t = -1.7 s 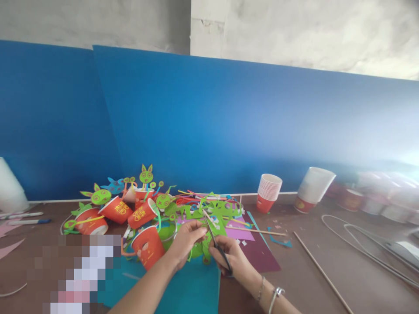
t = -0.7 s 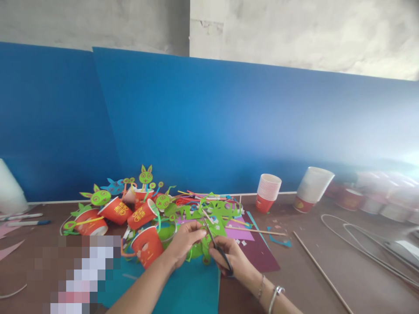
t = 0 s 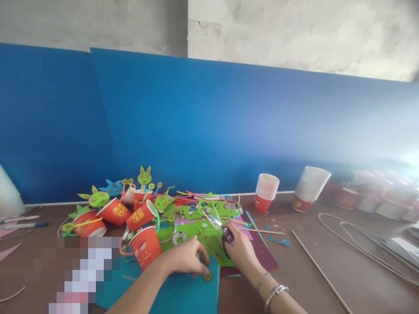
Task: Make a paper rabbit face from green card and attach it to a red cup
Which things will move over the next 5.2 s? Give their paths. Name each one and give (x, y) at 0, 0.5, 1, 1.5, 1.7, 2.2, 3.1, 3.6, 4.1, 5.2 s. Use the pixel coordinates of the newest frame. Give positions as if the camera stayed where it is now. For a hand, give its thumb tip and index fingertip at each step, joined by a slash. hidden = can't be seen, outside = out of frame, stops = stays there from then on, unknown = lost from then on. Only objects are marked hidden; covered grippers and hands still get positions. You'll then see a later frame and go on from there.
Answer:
black-handled scissors: (221, 228) (220, 235) (220, 230) (217, 243) (216, 245) (219, 240) (220, 239) (219, 238) stops
green card with drawn rabbit face: (211, 240) (210, 240) (210, 239) (194, 207) (196, 210) (204, 215) (206, 219) (204, 218) (204, 221) (202, 221)
left hand: (207, 269)/(208, 263) (202, 246)/(205, 233) (202, 239)/(203, 228) (194, 215)/(188, 221) (202, 220)/(197, 224) (208, 227)/(207, 233) (215, 230)/(214, 242) (211, 228)/(209, 238) stops
right hand: (226, 240)/(223, 230) (228, 251)/(222, 237) (223, 245)/(219, 230) (207, 248)/(208, 243) (205, 251)/(206, 247) (209, 243)/(211, 244) (208, 243)/(215, 247) stops

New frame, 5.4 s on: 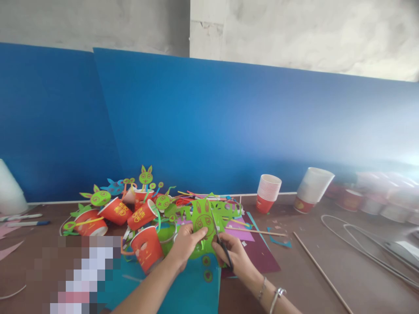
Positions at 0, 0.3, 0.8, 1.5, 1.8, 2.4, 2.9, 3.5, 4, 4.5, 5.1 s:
left hand: (210, 228)/(209, 235) (211, 229)/(211, 234) (208, 226)/(207, 231) (207, 225)/(209, 227) (207, 225)/(208, 226) (212, 227)/(214, 226) (212, 227)/(213, 222) (212, 228)/(214, 221) (209, 226)/(209, 227) (209, 226)/(210, 236) (210, 227)/(210, 237)
right hand: (208, 245)/(215, 248) (208, 245)/(216, 249) (207, 246)/(214, 249) (207, 246)/(213, 252) (207, 247)/(213, 253) (209, 242)/(214, 235) (209, 243)/(215, 234) (209, 243)/(214, 232) (209, 242)/(214, 233) stops

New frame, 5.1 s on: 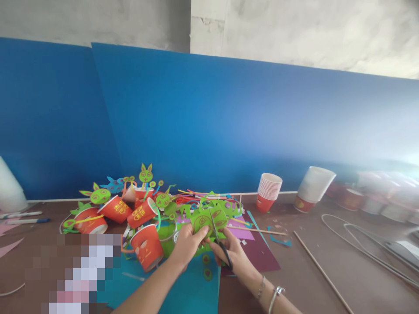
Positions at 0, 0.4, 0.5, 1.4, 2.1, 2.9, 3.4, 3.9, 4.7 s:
left hand: (210, 226)/(210, 236) (211, 226)/(212, 233) (211, 225)/(212, 232) (211, 226)/(212, 232) (210, 225)/(208, 235) (211, 226)/(208, 236) (209, 226)/(206, 234) (210, 228)/(205, 238) (207, 225)/(202, 234)

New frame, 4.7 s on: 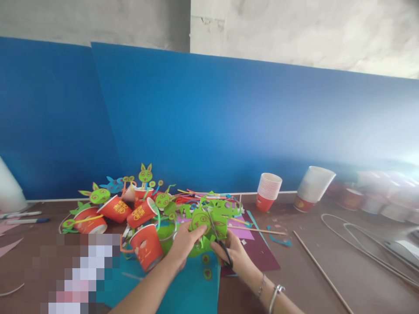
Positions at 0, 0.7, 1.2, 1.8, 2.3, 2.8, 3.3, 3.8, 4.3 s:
green card with drawn rabbit face: (201, 222) (203, 226) (202, 225) (200, 224) (198, 220) (194, 217) (205, 225) stops
left hand: (207, 225)/(202, 234) (210, 226)/(202, 238) (210, 226)/(206, 235) (210, 226)/(210, 226) (207, 222)/(207, 224) (204, 220)/(201, 229) (210, 227)/(207, 240) (211, 227)/(205, 243) (211, 226)/(205, 242)
right hand: (208, 243)/(211, 234) (206, 247)/(210, 237) (206, 245)/(210, 237) (206, 246)/(209, 234) (207, 244)/(211, 234) (211, 240)/(212, 231) (205, 245)/(211, 249) stops

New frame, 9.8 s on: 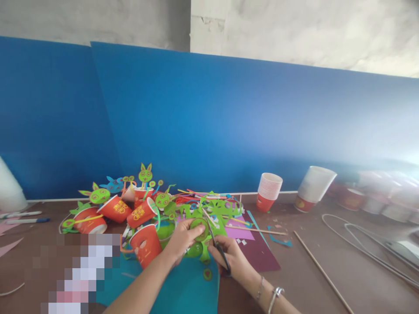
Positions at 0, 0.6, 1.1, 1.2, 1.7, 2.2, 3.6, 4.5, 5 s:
right hand: (203, 247)/(211, 255) (205, 246)/(211, 254) (204, 246)/(209, 254) (204, 247)/(209, 254) (204, 246)/(210, 254) (203, 248)/(209, 253) (205, 246)/(210, 232) (205, 246)/(210, 235) (205, 245)/(211, 235)

